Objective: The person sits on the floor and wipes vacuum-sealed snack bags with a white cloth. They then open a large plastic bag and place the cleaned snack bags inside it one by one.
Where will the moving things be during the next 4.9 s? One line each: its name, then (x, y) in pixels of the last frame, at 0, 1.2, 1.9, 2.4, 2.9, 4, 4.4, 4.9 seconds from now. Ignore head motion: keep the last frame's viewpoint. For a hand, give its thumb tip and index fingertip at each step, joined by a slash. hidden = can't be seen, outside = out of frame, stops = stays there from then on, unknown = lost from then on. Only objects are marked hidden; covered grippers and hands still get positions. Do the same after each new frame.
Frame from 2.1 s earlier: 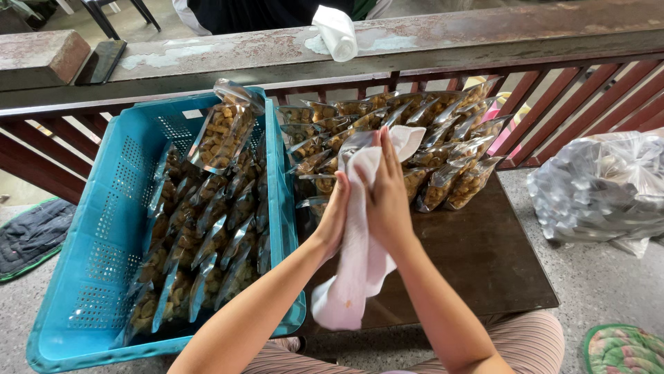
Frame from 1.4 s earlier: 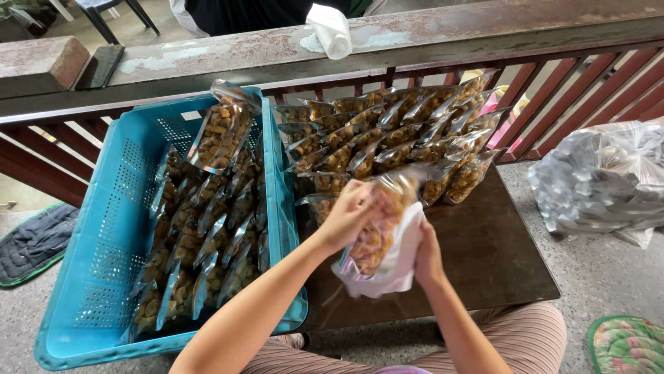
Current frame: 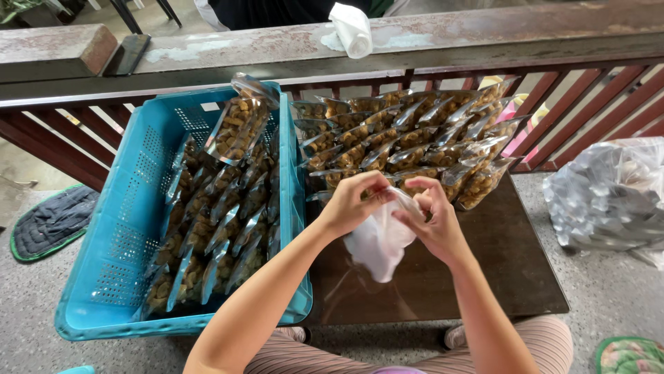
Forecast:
white cloth: (381, 237) (294, 181) (294, 179) (390, 277) (474, 341) (447, 306) (440, 308) (439, 306)
clear snack pouch: (379, 203) hidden hidden hidden (389, 235) stops
clear snack pouch: (240, 123) (223, 108) (223, 103) (336, 235) (417, 336) (425, 360) (412, 349) (409, 350)
left hand: (394, 199)/(389, 193) (222, 119)/(207, 111) (243, 122)/(208, 117) (327, 196)/(307, 162) (398, 259)/(403, 255) (405, 273)/(421, 271) (398, 260)/(416, 258) (413, 266)/(420, 256)
right hand: (400, 217)/(407, 198) (242, 125)/(237, 102) (245, 107)/(260, 82) (368, 232)/(364, 212) (484, 300)/(470, 298) (429, 300)/(439, 273) (420, 282)/(409, 270) (426, 290)/(418, 272)

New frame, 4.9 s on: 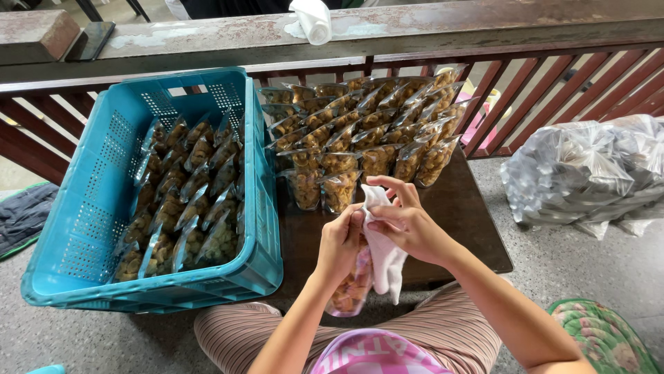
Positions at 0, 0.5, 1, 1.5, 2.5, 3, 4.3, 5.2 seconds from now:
white cloth: (384, 244) (399, 248) (409, 237) (375, 233) (429, 192) (406, 197) (401, 173) (383, 247)
clear snack pouch: (354, 272) (361, 257) (348, 239) (352, 250) (388, 246) (378, 223) (374, 222) (354, 183)
left hand: (361, 212)/(369, 205) (362, 204)/(374, 202) (344, 193)/(343, 196) (358, 204)/(360, 199) (355, 180)/(368, 192) (340, 158)/(338, 154) (364, 230)/(368, 194) (333, 183)/(344, 169)
right hand: (373, 233)/(366, 217) (400, 224)/(391, 208) (408, 207)/(400, 198) (384, 212)/(382, 197) (430, 194)/(445, 176) (391, 238)/(409, 198) (374, 182)/(365, 161) (364, 237)/(385, 204)

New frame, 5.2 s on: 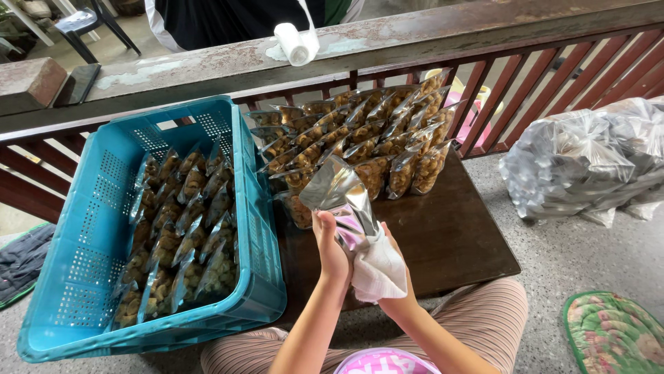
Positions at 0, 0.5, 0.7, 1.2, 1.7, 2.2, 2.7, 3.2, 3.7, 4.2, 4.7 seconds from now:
white cloth: (379, 270) (383, 260) (413, 259) (405, 270) (404, 251) (357, 250) (386, 247) (386, 266) (390, 279) (396, 277) (414, 254)
clear snack pouch: (342, 208) (338, 201) (342, 210) (369, 218) (358, 207) (363, 218) (327, 206) (334, 216) (353, 218) stops
left hand: (319, 213)/(331, 194) (306, 216)/(333, 193) (299, 215)/(336, 221) (318, 196)/(343, 179) (324, 212)/(355, 196) (330, 223)/(364, 204) (288, 213)/(321, 188) (299, 206)/(318, 188) (315, 208)/(336, 189) (322, 198)/(348, 184) (322, 199)/(341, 185)
right hand: (358, 261)/(376, 225) (368, 260)/(391, 219) (392, 234)/(403, 216) (418, 248)/(397, 243) (375, 263)/(366, 233) (361, 223)/(373, 193) (359, 250)/(372, 216) (409, 242)/(403, 231) (416, 248)/(409, 236) (417, 260)/(407, 252) (415, 259)/(412, 247)

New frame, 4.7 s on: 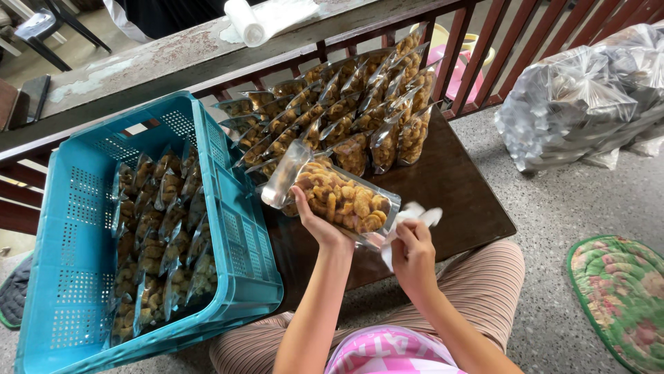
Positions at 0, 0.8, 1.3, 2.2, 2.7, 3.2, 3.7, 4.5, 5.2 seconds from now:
white cloth: (407, 226) (204, 228) (231, 273) stops
clear snack pouch: (309, 190) (309, 190) (309, 190) (319, 193) (324, 186) stops
clear snack pouch: (335, 197) (339, 232) (328, 228) (363, 181) (359, 175) stops
roll of white plastic bags: (245, 23) (245, 23) (245, 23) (245, 23) (245, 23) (245, 23) (245, 23) (303, 74) (390, 239)
left hand: (290, 192)/(313, 173) (314, 224)/(321, 214) (309, 225)/(313, 221) (337, 218)/(332, 202) (343, 215)/(342, 202) (303, 146)/(307, 154) (255, 37)/(230, 32) (313, 112)/(295, 75) (357, 227)/(378, 216)
right hand: (397, 240)/(393, 228) (164, 200)/(154, 187) (222, 300)/(194, 286) (362, 197)/(375, 173) (370, 220)/(388, 198) (406, 191)/(398, 198) (299, 57)/(298, 45) (309, 68)/(303, 66) (423, 227)/(394, 226)

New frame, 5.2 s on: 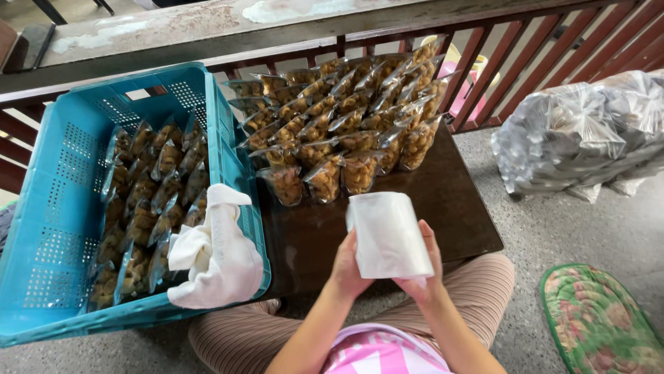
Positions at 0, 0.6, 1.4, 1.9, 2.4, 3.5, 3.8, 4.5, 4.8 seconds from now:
roll of white plastic bags: (392, 237) (426, 246) (419, 246) (400, 243) (421, 240) (410, 250) (434, 250) (443, 247) (440, 240)
translucent plastic bag: hidden hidden hidden hidden hidden hidden hidden (366, 245) (384, 278)
left hand: (361, 222)/(382, 213) (293, 247)/(334, 227) (327, 233)/(345, 226) (374, 246)/(381, 234) (300, 229)/(324, 217) (389, 264)/(371, 230) (357, 256)/(318, 216) (358, 268)/(339, 281) (417, 229)/(412, 208)
right hand: (425, 229)/(397, 225) (436, 245)/(409, 232) (444, 243)/(409, 230) (420, 238)/(392, 232) (432, 235)/(407, 226) (409, 246)/(412, 209) (427, 237)/(438, 209) (443, 229)/(445, 199) (425, 236)/(429, 215)

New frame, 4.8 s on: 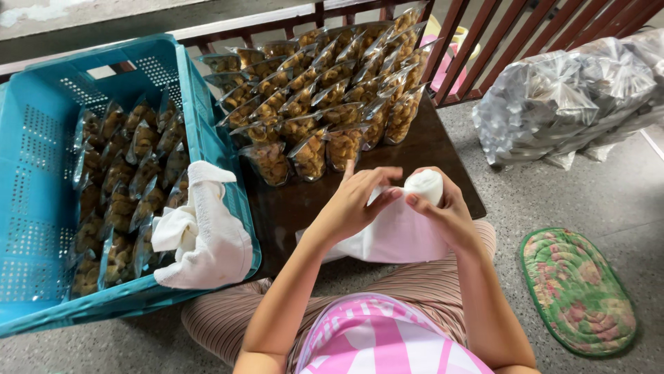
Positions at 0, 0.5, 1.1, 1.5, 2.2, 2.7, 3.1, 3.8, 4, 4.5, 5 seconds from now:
roll of white plastic bags: (423, 203) (424, 199) (427, 162) (381, 53) outside outside stops
translucent plastic bag: (368, 241) (339, 225) (352, 211) (341, 163) (324, 77) (333, 87) (349, 177) (360, 231) (367, 214) (383, 201) (368, 181)
left hand: (400, 191)/(395, 170) (374, 184)/(378, 190) (341, 162)/(341, 167) (326, 105)/(327, 114) (309, 11)/(318, 27) (316, 14)/(318, 34) (336, 117)/(340, 114) (362, 216)/(357, 198) (305, 185)/(316, 192) (375, 213)/(380, 212) (302, 187)/(309, 191)
right hand: (409, 199)/(413, 179) (413, 173)/(421, 165) (468, 134)/(421, 142) (392, 37)/(387, 28) outside (373, 17)/(347, 28) (397, 158)/(389, 155) (390, 213)/(386, 210) (441, 184)/(431, 187) (444, 188)/(447, 182) (423, 189)/(423, 182)

